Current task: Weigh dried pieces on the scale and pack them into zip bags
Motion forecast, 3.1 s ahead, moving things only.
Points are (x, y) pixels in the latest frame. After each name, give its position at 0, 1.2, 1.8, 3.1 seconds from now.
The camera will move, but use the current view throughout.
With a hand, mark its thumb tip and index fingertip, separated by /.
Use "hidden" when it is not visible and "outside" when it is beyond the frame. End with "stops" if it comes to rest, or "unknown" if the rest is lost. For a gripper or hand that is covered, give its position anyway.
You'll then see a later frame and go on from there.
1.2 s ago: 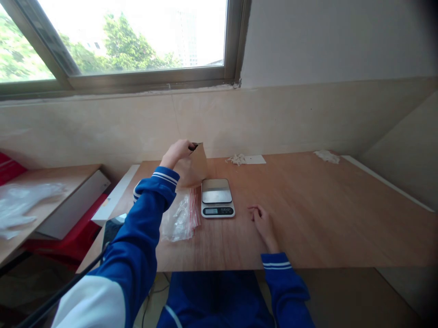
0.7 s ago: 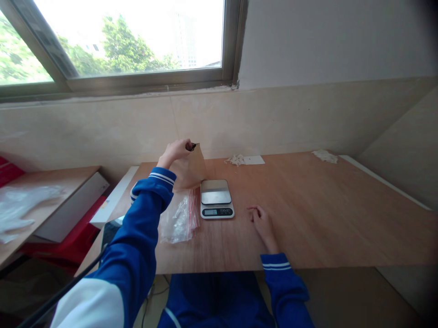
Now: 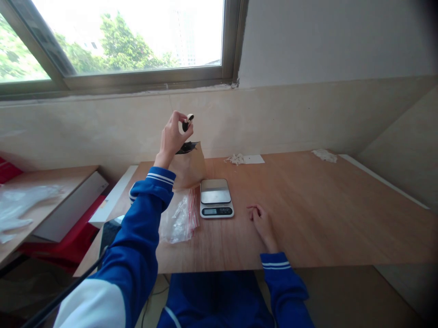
handful of tan dried slices: (188, 122) (206, 175) (211, 186) (209, 189)
long dark dried slice: hidden (218, 231) (220, 188) (221, 188)
left hand: (192, 128)/(188, 119) (209, 174)/(206, 174) (212, 172)/(209, 175) (180, 144)/(183, 142)
right hand: (254, 207)/(248, 208) (215, 229)/(211, 227) (222, 183)/(219, 183) (240, 193)/(236, 194)

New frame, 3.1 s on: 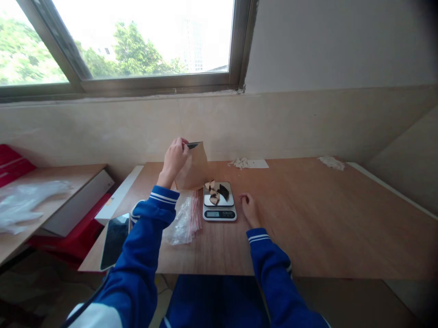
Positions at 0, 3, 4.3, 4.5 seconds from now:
left hand: (186, 146)/(189, 144) (201, 163)/(200, 162) (222, 196)/(225, 196) (222, 196)/(226, 191)

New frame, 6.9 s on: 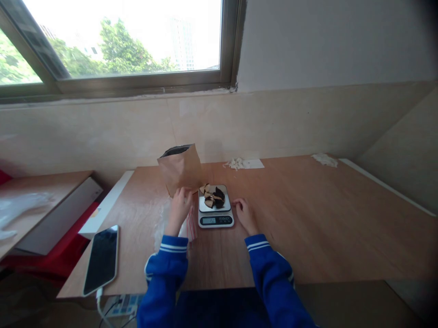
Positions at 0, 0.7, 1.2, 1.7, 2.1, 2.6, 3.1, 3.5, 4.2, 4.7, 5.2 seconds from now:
clear zip bag with red seal: hidden hidden hidden (179, 219) (176, 225) (196, 226) (197, 204) (195, 201) (194, 205) (199, 204) (191, 202)
long dark dried slice: (220, 194) (220, 194) (220, 194) (220, 194) (220, 194) (220, 194) (220, 194) (220, 194) (218, 196) (217, 183) (199, 205)
handful of dark and tan dried slices: (216, 201) (216, 201) (216, 201) (216, 201) (216, 201) (216, 201) (216, 201) (218, 204) (196, 206) (201, 206) (194, 206)
left hand: (190, 194)/(191, 193) (190, 192)/(194, 189) (187, 191)/(191, 189) (179, 196)/(183, 193) (184, 229)/(178, 232) (196, 210)/(196, 217) (181, 197)/(182, 208) (180, 195)/(183, 207) (179, 196)/(183, 210) (187, 200)/(190, 211) (176, 202)/(180, 212)
right hand: (238, 204)/(233, 205) (238, 204)/(233, 205) (238, 204)/(233, 205) (238, 204)/(233, 206) (238, 204)/(233, 206) (202, 216)/(203, 214) (221, 199)/(219, 201) (223, 203)/(223, 203) (219, 201)/(217, 192) (219, 192)/(216, 180) (207, 205)/(204, 196)

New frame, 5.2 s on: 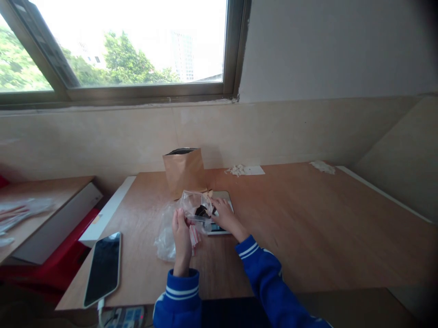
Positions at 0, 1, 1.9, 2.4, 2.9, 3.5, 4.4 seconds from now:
clear zip bag with red seal: (197, 208) (201, 207) (204, 205) (206, 206) (214, 208) (218, 211) (222, 218)
handful of tan dried slices: (209, 197) (204, 203) (206, 197) (208, 199) (217, 203) (218, 205) (215, 220)
long dark dried slice: (204, 210) (203, 209) (207, 207) (216, 209) (226, 212) (227, 214) (231, 222)
handful of dark and tan dried slices: (199, 211) (199, 205) (203, 204) (210, 209) (218, 214) (219, 217) (223, 225)
left hand: (182, 207)/(185, 217) (188, 206)/(189, 217) (191, 203)/(194, 213) (202, 205)/(205, 214) (202, 203)/(197, 198) (199, 206)/(200, 203) (202, 202)/(206, 207)
right hand: (211, 210)/(208, 201) (215, 187)/(211, 185) (222, 188)/(216, 182) (212, 207)/(209, 193) (229, 199)/(225, 194) (233, 202)/(225, 204) (231, 200)/(224, 192)

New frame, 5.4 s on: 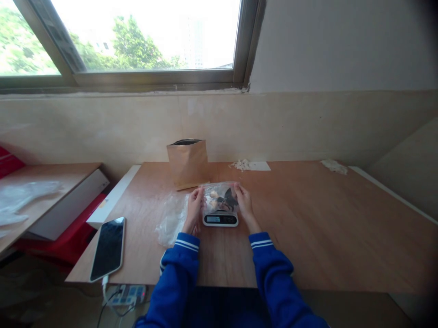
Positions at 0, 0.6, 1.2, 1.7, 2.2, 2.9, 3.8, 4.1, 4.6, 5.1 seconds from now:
clear zip bag with red seal: (220, 198) (219, 201) (220, 203) (227, 220) (220, 227) (226, 229) stops
handful of tan dried slices: (214, 197) (217, 205) (218, 205) (222, 219) (215, 229) stops
long dark dried slice: (229, 197) (227, 201) (231, 203) (238, 221) (231, 234) (236, 230) (233, 232) stops
handful of dark and tan dried slices: (222, 203) (223, 208) (225, 211) (229, 226) (222, 239) (227, 236) (224, 237) (227, 236) (228, 238) (224, 237)
left hand: (203, 189)/(206, 194) (200, 193)/(201, 196) (202, 195)/(203, 197) (203, 206)/(204, 209) (198, 215)/(200, 216) (202, 217)/(203, 219) (205, 215)/(205, 216) (206, 216)/(206, 216) (209, 218)/(209, 219) (207, 218)/(208, 220)
right hand: (236, 184)/(228, 187) (236, 190)/(231, 192) (240, 190)/(235, 192) (254, 212)/(252, 212) (241, 216)/(239, 213) (251, 217)/(246, 214) (244, 218)/(238, 216) (246, 217)/(240, 216) (248, 218)/(242, 218) (241, 220)/(236, 219)

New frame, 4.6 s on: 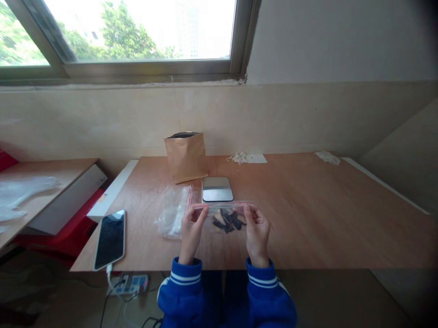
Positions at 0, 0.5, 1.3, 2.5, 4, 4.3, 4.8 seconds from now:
clear zip bag with red seal: (226, 218) (223, 218) (223, 219) (222, 223) (223, 227) (221, 219) (219, 211)
long dark dried slice: (235, 220) (232, 220) (232, 221) (231, 229) (231, 232) (228, 223) (227, 214)
handful of dark and tan dried slices: (227, 225) (223, 224) (223, 225) (223, 232) (223, 235) (220, 228) (217, 219)
left hand: (208, 207)/(208, 208) (206, 207)/(207, 209) (207, 207)/(207, 210) (217, 213)/(218, 212) (220, 209)/(219, 215) (215, 203)/(214, 210) (198, 194)/(205, 202)
right hand: (245, 205)/(240, 206) (238, 208)/(233, 208) (235, 210)/(232, 209) (226, 214)/(223, 214) (223, 211)/(221, 218) (227, 210)/(224, 213) (233, 202)/(229, 205)

